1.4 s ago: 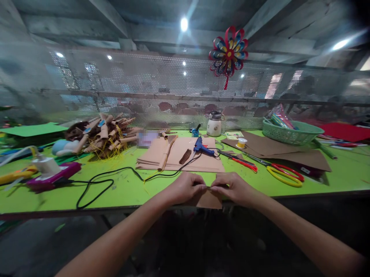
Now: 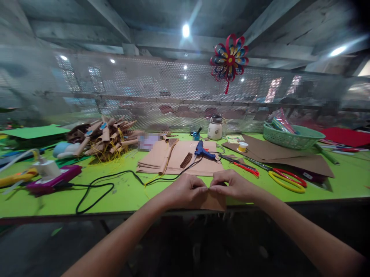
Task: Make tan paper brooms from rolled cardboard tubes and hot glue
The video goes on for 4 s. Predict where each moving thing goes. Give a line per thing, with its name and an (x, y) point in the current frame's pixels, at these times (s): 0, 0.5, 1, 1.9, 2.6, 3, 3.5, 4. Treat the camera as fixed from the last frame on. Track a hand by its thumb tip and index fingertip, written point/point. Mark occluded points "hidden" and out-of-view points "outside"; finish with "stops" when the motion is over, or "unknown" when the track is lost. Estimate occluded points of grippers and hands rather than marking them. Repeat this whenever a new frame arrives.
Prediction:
small tan paper sheet: (210, 202) (213, 205) (214, 202) (205, 202) (201, 201) (195, 203) (190, 186) (204, 197)
left hand: (207, 190)/(204, 198) (210, 194)/(204, 202) (210, 193)/(202, 201) (196, 193)/(190, 200) (201, 192)/(196, 197) (193, 193)/(188, 195) (187, 177)/(182, 182) (204, 186)/(198, 190)
right hand: (211, 189)/(211, 193) (217, 191)/(217, 197) (223, 190)/(225, 192) (217, 193)/(218, 194) (210, 193)/(208, 194) (203, 197)/(203, 195) (199, 178)/(199, 180) (212, 189)/(211, 189)

